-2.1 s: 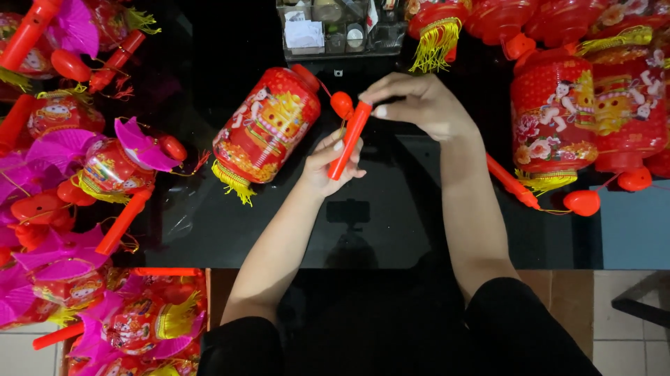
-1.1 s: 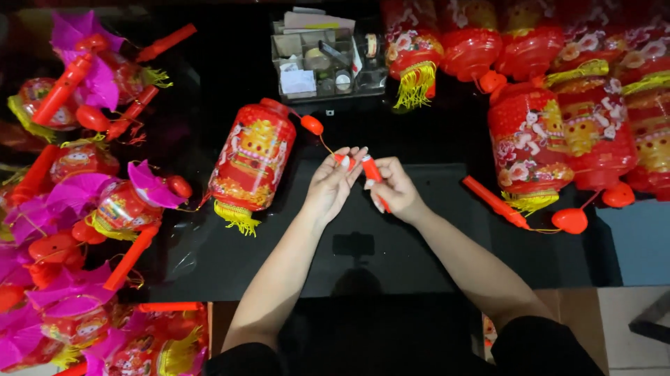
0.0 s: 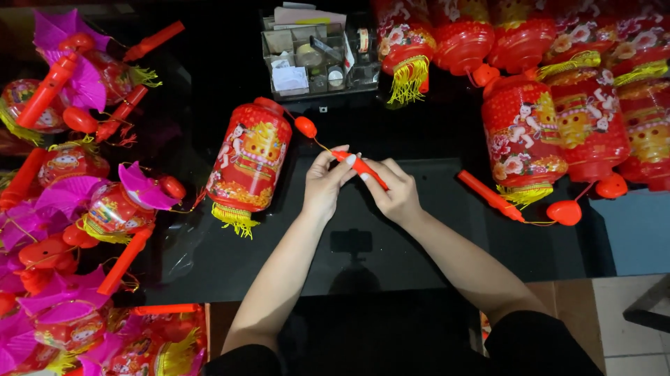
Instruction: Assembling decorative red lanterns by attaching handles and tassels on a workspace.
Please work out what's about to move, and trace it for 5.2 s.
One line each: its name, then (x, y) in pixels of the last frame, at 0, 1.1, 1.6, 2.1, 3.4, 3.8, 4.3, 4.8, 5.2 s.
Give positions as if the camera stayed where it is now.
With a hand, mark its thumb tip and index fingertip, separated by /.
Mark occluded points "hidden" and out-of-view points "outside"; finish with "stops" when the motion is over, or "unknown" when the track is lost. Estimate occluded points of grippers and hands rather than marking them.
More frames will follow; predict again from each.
left hand: (354, 159)/(348, 146) (354, 170)/(347, 151) stops
right hand: (364, 173)/(360, 164) (359, 181)/(358, 167) (359, 188)/(363, 175) (361, 179)/(360, 160) (356, 184)/(357, 163) (366, 180)/(365, 168) (367, 187)/(368, 179) (369, 177)/(365, 177) (368, 171)/(360, 186)

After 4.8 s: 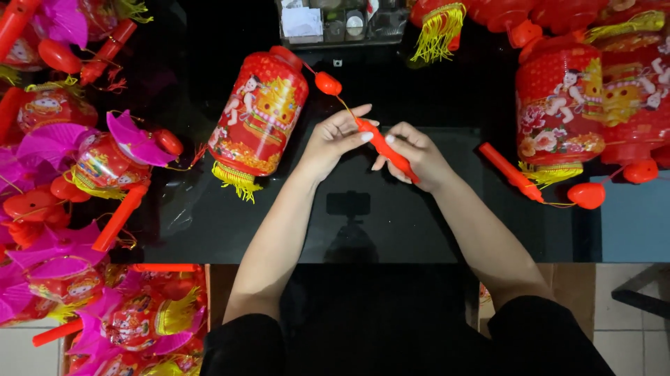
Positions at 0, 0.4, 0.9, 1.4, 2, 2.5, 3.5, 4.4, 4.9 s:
left hand: (372, 138)/(371, 110) (368, 134)/(367, 111) (368, 137)/(360, 110) (370, 135)/(362, 112) (372, 138)/(368, 112) (369, 132)/(359, 108) (376, 131)/(377, 118) (378, 135)/(378, 123) (374, 146)/(369, 132)
right hand: (385, 144)/(381, 144) (386, 137)/(374, 153) (385, 143)/(370, 136) (378, 145)/(369, 150) (390, 135)/(377, 165) (373, 150)/(378, 135) (380, 144)/(369, 164) (380, 138)/(379, 166) (386, 136)/(375, 153)

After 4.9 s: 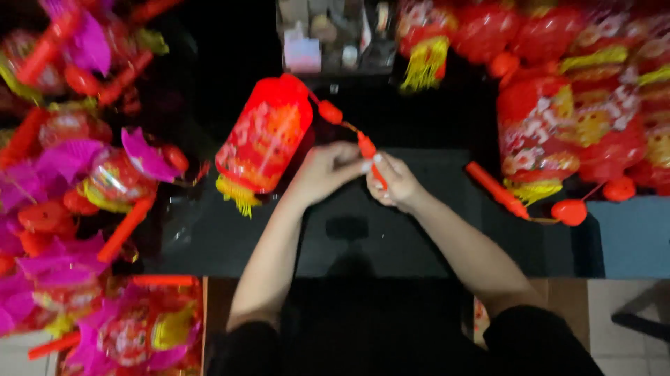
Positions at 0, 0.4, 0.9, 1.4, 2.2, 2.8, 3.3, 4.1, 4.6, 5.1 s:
red cylindrical lantern with yellow tassel: (265, 136) (277, 140) (315, 167) (341, 164) (340, 166) (358, 192) (372, 216) (370, 214) (364, 156) (367, 171)
red plastic handle tube: (376, 168) (382, 158) (391, 167) (387, 165) (382, 166) (408, 169) (431, 208) (411, 244) (419, 174) (421, 198)
left hand: (365, 162)/(360, 150) (296, 153)/(245, 107) (290, 162)/(309, 161) (326, 163)/(338, 144) (325, 166)/(335, 144) (343, 244)/(346, 158) (358, 243)/(360, 168) (341, 235)/(350, 238) (351, 151)/(360, 149) (341, 167)/(364, 173)
right hand: (377, 154)/(367, 170) (385, 144)/(372, 160) (392, 141)/(375, 151) (391, 139)/(368, 140) (385, 143)/(362, 144) (398, 189)/(393, 151) (407, 220)/(407, 175) (413, 248)/(400, 255) (420, 165)/(408, 149) (429, 181)/(410, 171)

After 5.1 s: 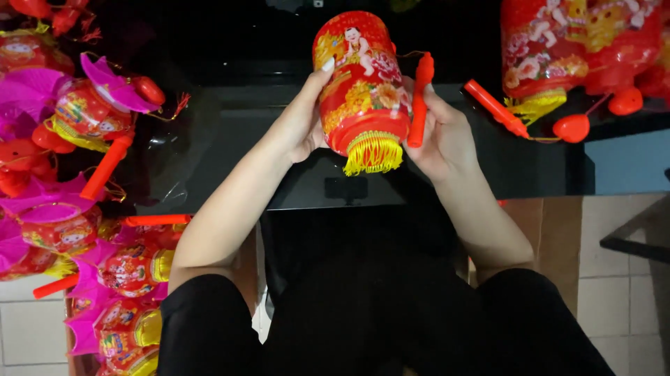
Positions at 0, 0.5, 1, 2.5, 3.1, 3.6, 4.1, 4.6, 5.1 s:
red cylindrical lantern with yellow tassel: (360, 86) (372, 114) (285, 43) stops
red plastic handle tube: (420, 107) (433, 131) (399, 114) (400, 72) stops
left hand: (330, 66)/(357, 84) (388, 123)/(353, 91) (359, 150)/(340, 108) (379, 56)/(383, 48) (376, 54)/(381, 47) (374, 51)/(379, 47) stops
right hand: (429, 84)/(407, 76) (430, 125)/(429, 107) (401, 118)/(397, 94) (423, 83)/(422, 96) (428, 82)/(424, 100) (423, 84)/(424, 85) (428, 80)/(429, 73) (423, 80)/(427, 75) (423, 81)/(429, 79)

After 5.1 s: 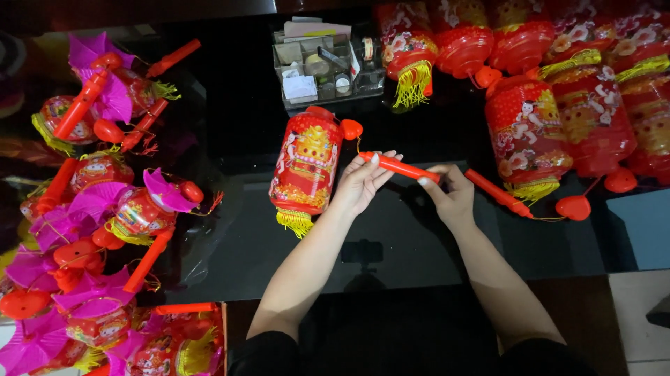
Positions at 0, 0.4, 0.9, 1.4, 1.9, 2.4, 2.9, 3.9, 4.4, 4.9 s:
red plastic handle tube: (405, 169) (406, 167) (406, 168) (405, 167) (385, 184) (375, 203) (373, 206) (438, 158) (406, 193) (407, 194)
blue and white batteries: hidden hidden hidden hidden hidden (361, 163) (361, 165) (378, 179) (378, 175) (390, 169)
left hand: (377, 155)/(382, 151) (376, 154)/(381, 151) (376, 154)/(381, 151) (373, 151)/(378, 151) (363, 149)/(372, 148) (356, 146)/(370, 146) (357, 148)/(372, 148) (382, 158)/(390, 163) (368, 158)/(372, 154) (379, 166)/(379, 155)
right hand: (423, 177)/(427, 175) (423, 175)/(425, 174) (422, 177)/(428, 174) (422, 178)/(430, 170) (395, 206)/(396, 205) (387, 231)/(377, 229) (385, 232)/(375, 228) (454, 148)/(461, 128) (384, 184)/(393, 170) (391, 174)/(392, 175)

